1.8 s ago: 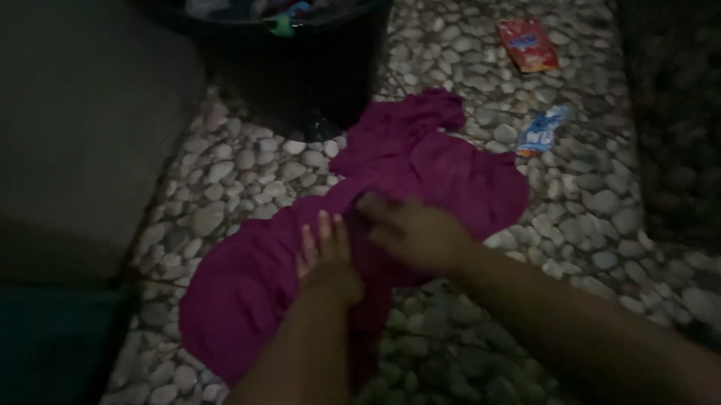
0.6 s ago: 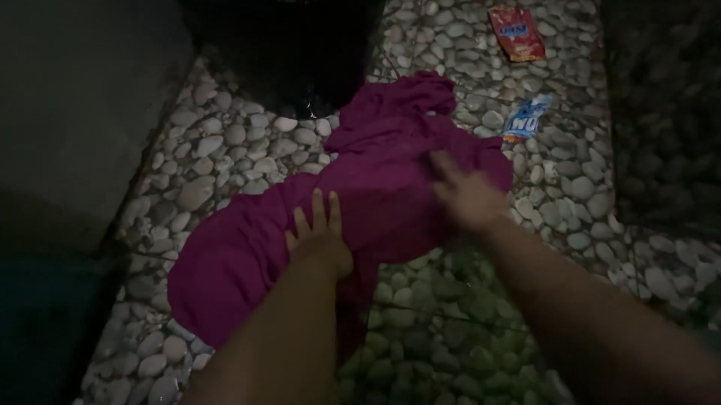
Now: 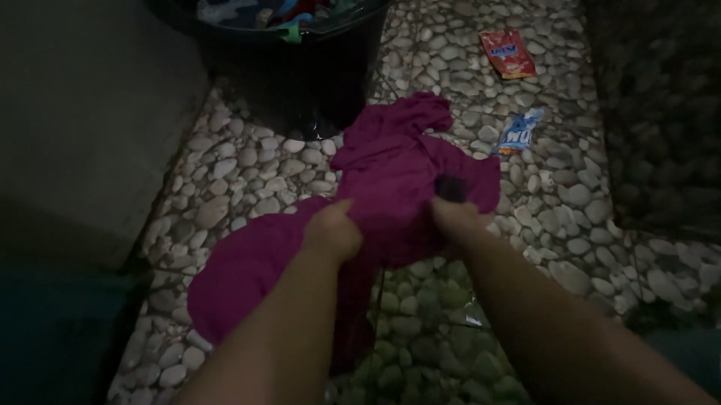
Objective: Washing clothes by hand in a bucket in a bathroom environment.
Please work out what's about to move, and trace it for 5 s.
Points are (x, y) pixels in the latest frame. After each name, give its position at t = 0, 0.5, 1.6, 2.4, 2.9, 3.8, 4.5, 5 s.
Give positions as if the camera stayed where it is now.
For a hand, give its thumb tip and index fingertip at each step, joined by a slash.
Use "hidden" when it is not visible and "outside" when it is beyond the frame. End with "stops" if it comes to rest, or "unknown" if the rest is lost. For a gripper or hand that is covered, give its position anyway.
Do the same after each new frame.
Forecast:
magenta garment: (360, 219) (367, 234) (349, 220) (347, 235) (357, 226) stops
black scrub brush: (451, 194) (458, 186) (405, 158) (420, 171) (501, 128) (395, 229) (446, 196) (429, 194)
left hand: (344, 216)/(342, 207) (386, 230)/(411, 202) (334, 264)/(343, 221) (329, 280)/(335, 250) (355, 274)/(330, 229) (365, 279)/(343, 207) (370, 288)/(344, 216) (366, 279)/(339, 212)
right hand: (430, 195)/(459, 210) (438, 178)/(420, 185) (386, 164)/(387, 167) (403, 171)/(390, 175) (472, 139)/(471, 147) (400, 256)/(383, 214) (432, 230)/(425, 210) (412, 212)/(418, 178)

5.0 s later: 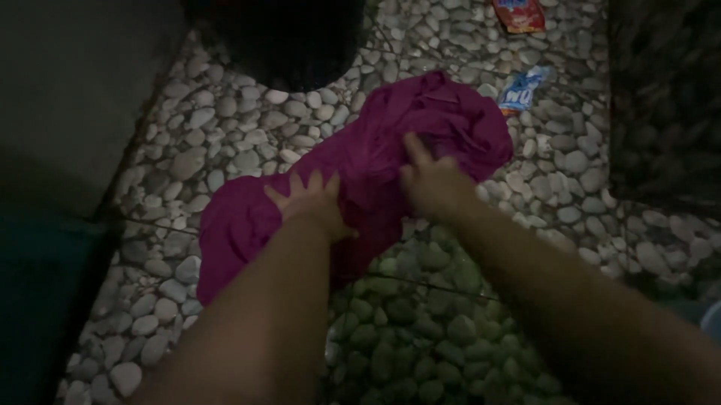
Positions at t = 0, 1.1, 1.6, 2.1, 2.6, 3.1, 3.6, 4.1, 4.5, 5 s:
magenta garment: (355, 186) (354, 179) (358, 182) (354, 177) (357, 183) (360, 177) (387, 158) (384, 139) (356, 133) (386, 131)
black scrub brush: (428, 154) (372, 183) (383, 165) (409, 152) (430, 166) (452, 166) (417, 179) (442, 167) (429, 157) (449, 47)
left hand: (358, 239)/(334, 171) (364, 237)/(341, 173) (363, 234)/(339, 173) (362, 240)/(335, 171) (360, 239)/(336, 174) (350, 224)/(340, 193) (369, 100)/(347, 122) (323, 51)/(332, 104) (274, 54)/(312, 79) (326, 100)/(326, 136)
right hand: (409, 172)/(418, 137) (389, 194)/(375, 167) (389, 182)/(381, 147) (401, 179)/(395, 167) (419, 188)/(414, 150) (432, 194)/(434, 158) (408, 173)/(394, 187) (451, 145)/(412, 151) (411, 133)/(385, 132) (422, 79)/(463, 48)

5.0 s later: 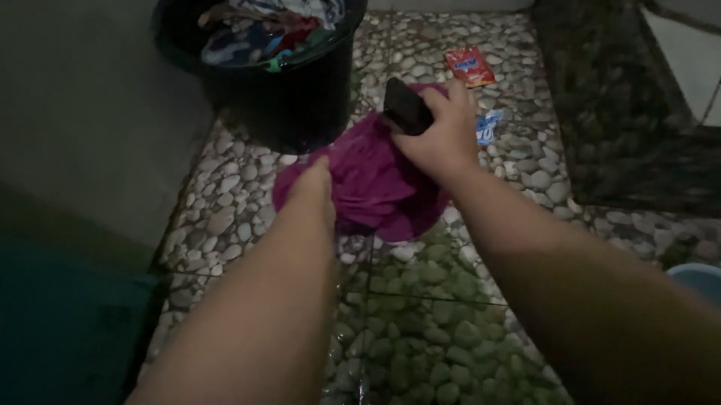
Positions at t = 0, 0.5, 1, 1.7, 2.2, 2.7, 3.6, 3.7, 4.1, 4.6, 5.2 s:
magenta garment: (372, 174) (369, 206) (371, 199) (368, 187) (380, 176) (363, 201) (362, 210) (359, 216) (364, 211) (365, 212) (361, 206)
black scrub brush: (407, 108) (430, 193) (430, 181) (421, 189) (530, 50) (464, 145) (387, 193) (474, 168) (401, 188) (441, 182) (439, 172)
left hand: (321, 158)/(324, 187) (332, 213)/(328, 189) (344, 219)/(347, 205) (308, 162)/(313, 170) (298, 200)/(263, 216) (348, 227)/(313, 188) (370, 248)/(348, 200) (382, 253)/(344, 196) stops
right hand: (391, 132)/(417, 107) (411, 196)/(435, 201) (417, 174)/(402, 181) (416, 171)/(403, 184) (522, 42)/(506, 54) (454, 125)/(449, 149) (411, 203)/(409, 190) (442, 182)/(438, 163) (407, 209)/(400, 185) (426, 197)/(425, 173) (430, 192)/(430, 165)

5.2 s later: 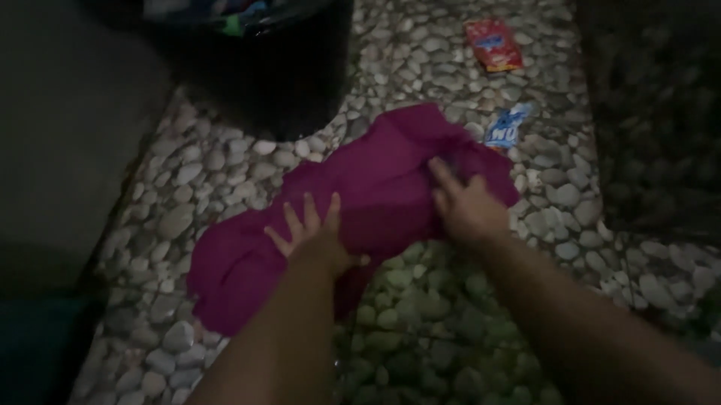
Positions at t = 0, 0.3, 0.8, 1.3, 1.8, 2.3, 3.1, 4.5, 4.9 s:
magenta garment: (351, 208) (349, 207) (348, 211) (346, 212) (352, 206) (387, 192) (390, 204) (380, 191) (379, 222)
black scrub brush: (451, 175) (391, 211) (406, 207) (402, 207) (487, 197) (466, 231) (517, 227) stops
left hand: (372, 264)/(333, 192) (372, 262)/(334, 190) (371, 260)/(332, 190) (367, 264)/(328, 193) (348, 242)/(334, 198) (372, 171)/(354, 145) (367, 167)/(361, 156) (372, 204)/(370, 147) (387, 177)/(381, 188)
right hand: (436, 196)/(438, 162) (403, 225)/(398, 189) (404, 238)/(390, 200) (398, 223)/(398, 191) (463, 204)/(478, 176) (446, 237)/(481, 185) (392, 221)/(393, 176) (383, 230)/(425, 156) (410, 214)/(412, 184)

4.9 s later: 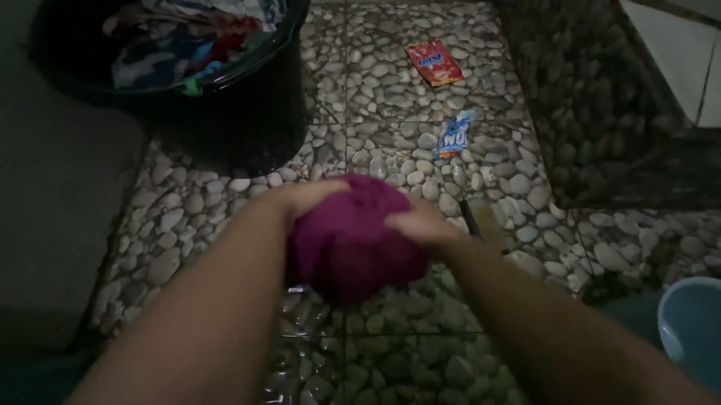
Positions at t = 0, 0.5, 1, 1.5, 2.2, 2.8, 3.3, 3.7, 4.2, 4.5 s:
magenta garment: (356, 236) (359, 249) (346, 220) (347, 207) (393, 151) (476, 128) (480, 130) (452, 144) stops
left hand: (356, 194)/(354, 205) (368, 278)/(360, 195) (359, 236)/(326, 174) (345, 227)/(321, 169) (382, 158)/(392, 106) (475, 137)/(467, 98) (467, 95)/(442, 84) (428, 41)/(412, 46) outside/(347, 5) outside/(361, 0)
right hand: (384, 224)/(383, 196) (389, 290)/(383, 193) (357, 254)/(368, 184) (360, 225)/(372, 162) (404, 168)/(433, 117) (478, 155)/(532, 118) (447, 139)/(488, 84) (447, 77)/(474, 56) outside/(469, 25) outside/(454, 30)

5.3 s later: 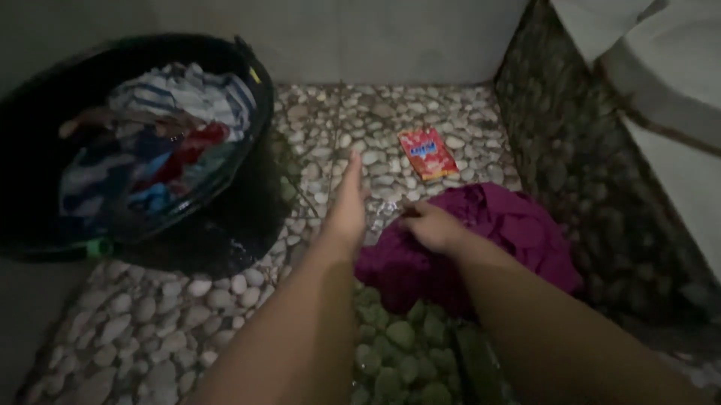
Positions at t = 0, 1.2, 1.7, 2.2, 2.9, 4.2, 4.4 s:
blue detergent sachet: hidden hidden hidden (335, 231) (284, 284) (255, 304) (255, 304)
left hand: (352, 157)/(359, 161) (350, 177)/(358, 182) (335, 172)/(340, 177) (297, 186)/(311, 186) (219, 213)/(241, 215) (86, 187)/(119, 232) (110, 172)/(101, 184)
right hand: (401, 222)/(402, 208) (442, 239)/(451, 231) (447, 231)/(449, 228) (350, 240)/(352, 236) (294, 288)/(296, 276) (224, 168)/(251, 136) (194, 189)/(219, 147)

